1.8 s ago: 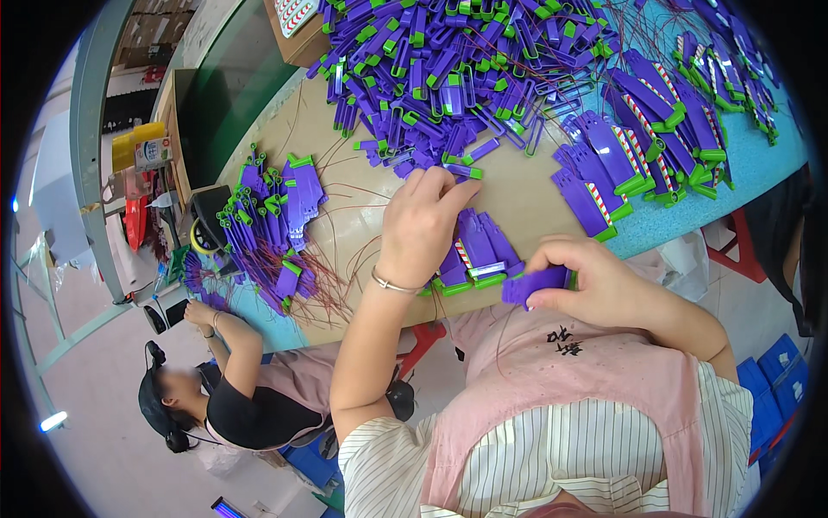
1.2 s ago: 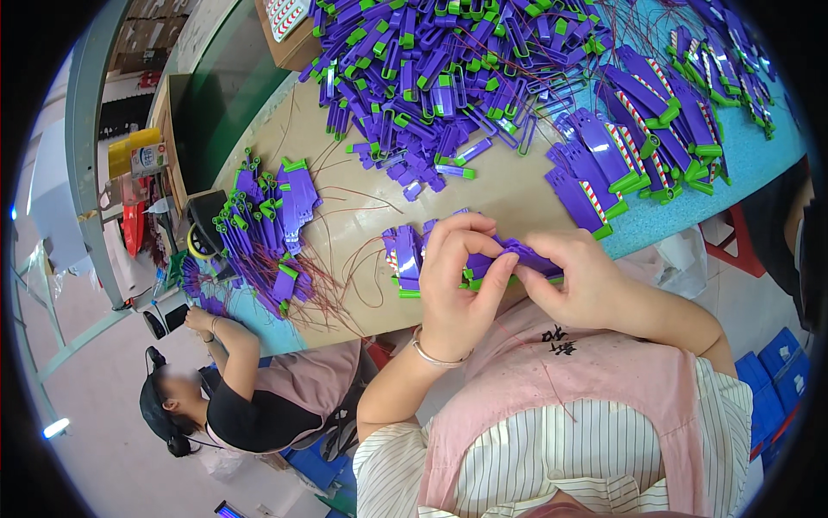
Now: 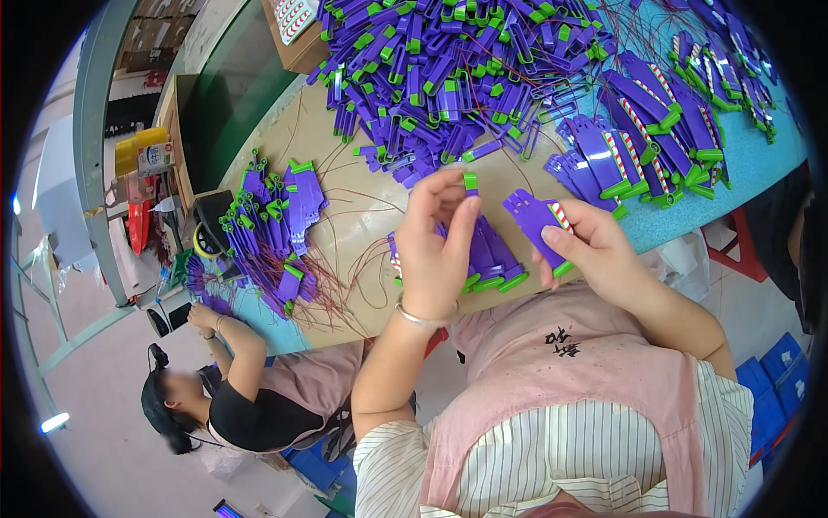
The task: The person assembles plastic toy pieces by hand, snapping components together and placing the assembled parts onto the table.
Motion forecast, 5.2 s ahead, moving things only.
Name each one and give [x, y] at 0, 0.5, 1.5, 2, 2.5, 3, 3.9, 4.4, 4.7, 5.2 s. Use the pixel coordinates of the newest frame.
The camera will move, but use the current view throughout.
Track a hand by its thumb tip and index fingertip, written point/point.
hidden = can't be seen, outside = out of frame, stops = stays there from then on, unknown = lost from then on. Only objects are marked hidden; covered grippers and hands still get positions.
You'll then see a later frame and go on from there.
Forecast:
purple toy panel with green end and striped edge: [540, 231] [536, 252] [528, 251] [534, 256] [404, 263] hidden hidden hidden hidden hidden
purple toy panel with green end and striped edge: [586, 185] [586, 185] [586, 185] [586, 185] [574, 181] [560, 196] [532, 249] [525, 257] [529, 273] [528, 247]
narrow purple clip with green tip: [470, 186] [505, 251] hidden hidden hidden hidden hidden hidden hidden hidden
narrow purple clip with green tip: hidden hidden hidden hidden hidden [451, 150] [501, 253] hidden hidden hidden
left hand: [473, 204]/[461, 178] [510, 263]/[505, 248] [482, 257]/[497, 239] [512, 253]/[506, 243] [381, 215]/[383, 212] [461, 168]/[454, 158] [507, 264]/[503, 244] [375, 200]/[412, 263] [455, 187]/[431, 176] [500, 250]/[488, 239]
right hand: [542, 235]/[532, 234] [526, 278]/[519, 269] [515, 267]/[514, 262] [521, 266]/[533, 263] [601, 174]/[588, 115] [562, 207]/[554, 206] [520, 259]/[513, 239] [521, 269]/[497, 219] [521, 286]/[518, 254] [513, 256]/[510, 256]

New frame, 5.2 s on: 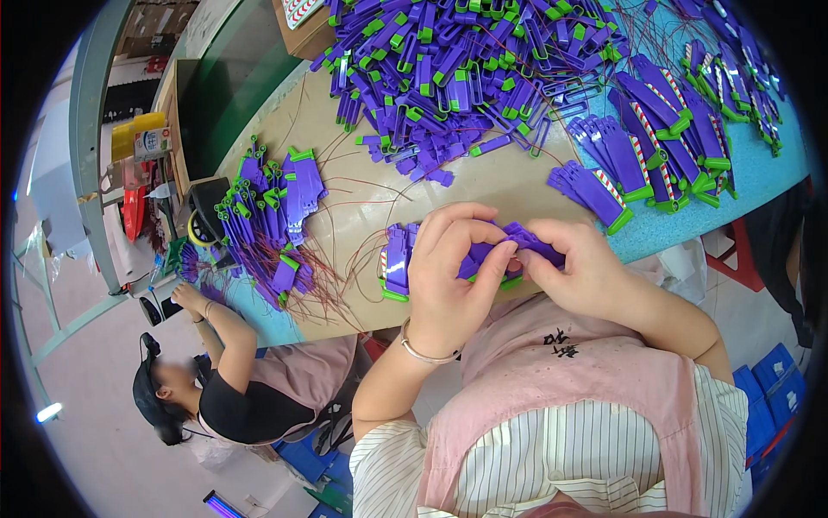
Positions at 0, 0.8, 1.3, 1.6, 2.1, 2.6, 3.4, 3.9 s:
purple toy panel with green end and striped edge: [594, 197] [571, 187] [573, 203] [545, 223] [531, 231] [540, 257] [538, 268] [539, 248]
narrow purple clip with green tip: hidden hidden [393, 127] [383, 153] [492, 210] [501, 262] hidden hidden
left hand: [504, 247]/[494, 236] [413, 212]/[413, 210] [387, 151]/[378, 142] [378, 168]/[369, 160] [495, 231]/[479, 185] [517, 277]/[503, 258] [442, 191]/[442, 176] [519, 241]/[507, 233]
right hand: [518, 254]/[514, 254] [591, 213]/[584, 167] [568, 217]/[567, 176] [547, 223]/[532, 220] [531, 230]/[524, 250] [526, 280]/[519, 260] [532, 277]/[527, 261] [526, 257]/[528, 252]

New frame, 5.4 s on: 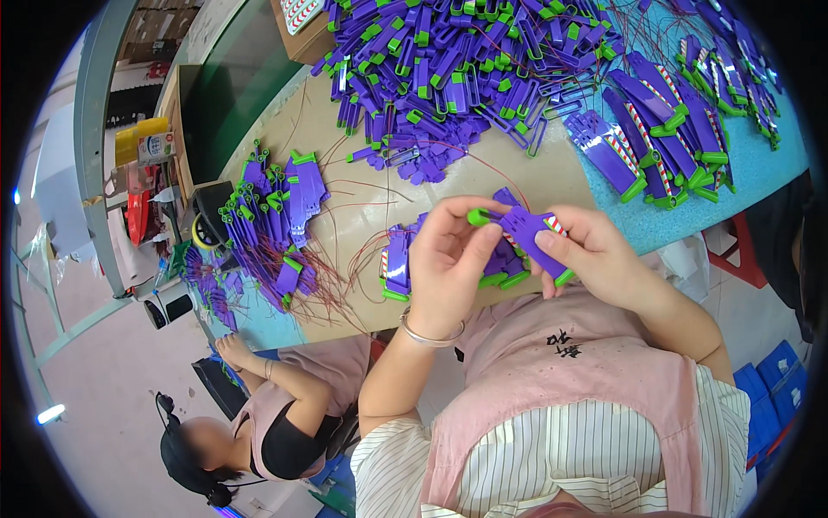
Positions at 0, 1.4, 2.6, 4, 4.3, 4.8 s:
purple toy panel with green end and striped edge: [536, 242] [532, 264] [495, 250] hidden hidden hidden
purple toy panel with green end and striped edge: [608, 155] [608, 155] [608, 155] [511, 229] [501, 249] [482, 238]
narrow purple clip with green tip: hidden hidden hidden [479, 212] [499, 237] hidden
left hand: [497, 229]/[489, 202] [434, 189]/[444, 174] [494, 212]/[491, 203] [473, 228]/[467, 189] [483, 252]/[492, 218] [394, 211]/[426, 242]
right hand: [536, 237]/[534, 250] [527, 272]/[520, 252] [566, 216]/[565, 177] [513, 227]/[509, 243] [502, 262]/[506, 265] [502, 261]/[479, 199]

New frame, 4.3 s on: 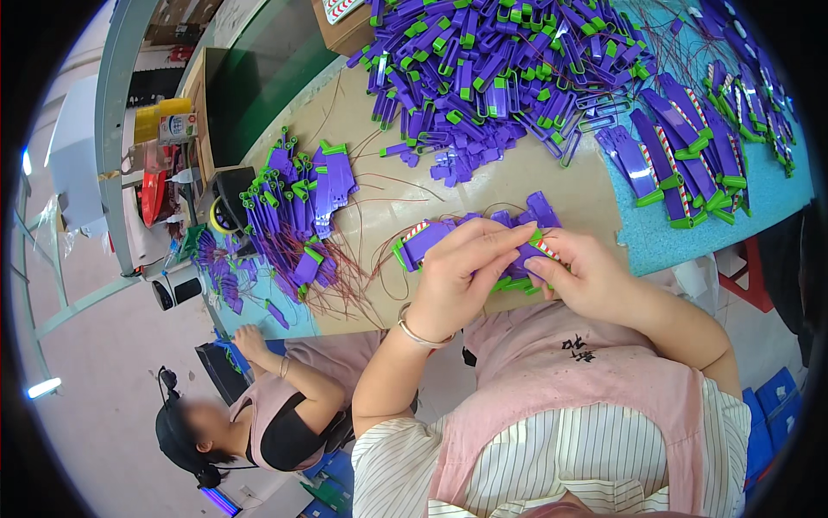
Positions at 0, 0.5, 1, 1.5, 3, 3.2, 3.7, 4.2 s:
purple toy panel with green end and striped edge: [537, 254] [521, 242] [536, 260] [535, 253] hidden hidden hidden hidden
bunch of purple and green toy panels: hidden hidden hidden hidden [479, 244] [444, 253] [475, 230] [447, 237]
left hand: [511, 256]/[523, 224] [431, 209]/[459, 242] [431, 176]/[421, 177] [506, 257]/[502, 248] [413, 262]/[408, 236] [405, 277]/[393, 255] [463, 296]/[441, 263] [449, 296]/[435, 267]
right hand: [529, 267]/[531, 270] [529, 266]/[511, 204] [527, 275]/[530, 268] [525, 267]/[524, 255] [469, 232]/[461, 185] [435, 250]/[424, 213] [491, 247]/[469, 224] [476, 275]/[455, 259]

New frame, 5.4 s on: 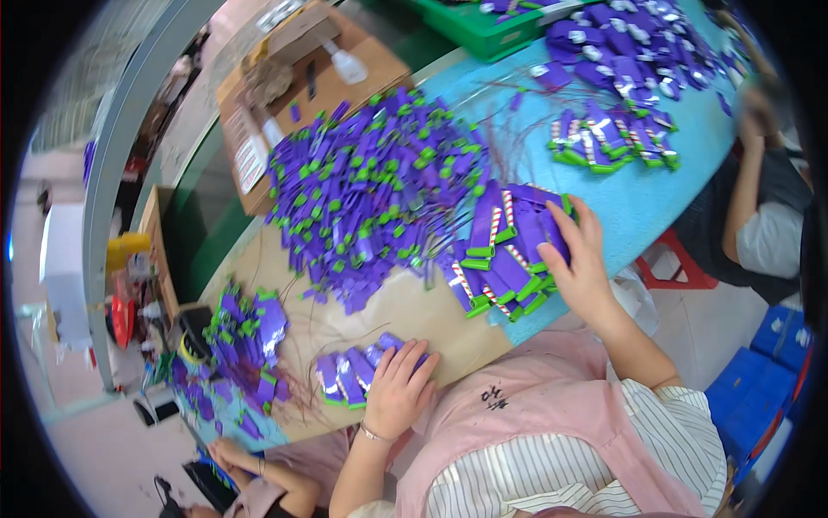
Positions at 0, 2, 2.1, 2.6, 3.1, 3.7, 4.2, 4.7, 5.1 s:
purple toy panel with green end and striped edge: hidden [427, 349] [426, 349] [441, 358] [424, 354] [438, 363] [484, 320] [449, 352] [449, 357]
narrow purple clip with green tip: hidden [395, 345] [382, 342] [409, 369] hidden hidden hidden hidden hidden
small purple plastic cap: hidden [320, 299] [320, 299] [320, 299] [320, 299] [318, 289] [357, 315] [425, 346] [428, 352]
left hand: [432, 383]/[436, 357] [394, 356]/[376, 326] [389, 356]/[369, 327] [418, 369]/[414, 355] [324, 332]/[333, 333] [327, 307]/[326, 291] [353, 321]/[348, 318] [425, 353]/[415, 348] [424, 355]/[421, 349]
right hand: [543, 246]/[557, 205] [421, 343]/[420, 360] [423, 340]/[419, 358] [435, 379]/[425, 360] [423, 368]/[401, 344] [428, 368]/[422, 365] [475, 325]/[469, 316] [441, 362]/[442, 360] [435, 366]/[449, 360]

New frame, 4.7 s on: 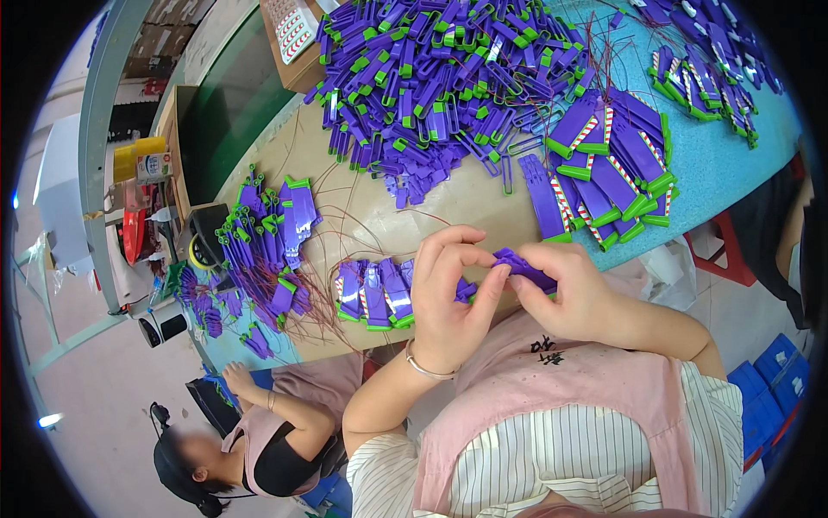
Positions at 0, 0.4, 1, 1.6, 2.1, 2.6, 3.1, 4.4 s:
purple toy panel with green end and striped edge: hidden [574, 125] [597, 134] [527, 243] [522, 278] [495, 282] [514, 263] [472, 244]
purple toy panel with green end and striped edge: [547, 201] [547, 201] [547, 201] [547, 201] [547, 201] [547, 201] [547, 201] [523, 221]
narrow purple clip with green tip: hidden hidden hidden [482, 231] [495, 272] hidden hidden hidden
left hand: [496, 266]/[486, 258] [493, 269]/[489, 262] [498, 199]/[511, 177] [480, 240]/[464, 200] [505, 276]/[499, 271] [398, 203]/[402, 214] [459, 253]/[447, 245] [390, 180]/[390, 163]
right hand: [512, 282]/[512, 279] [505, 285]/[519, 280] [592, 171]/[598, 152] [535, 237]/[517, 244] [506, 295]/[476, 225] [507, 287]/[493, 268] [500, 277]/[502, 282] [540, 248]/[531, 206]

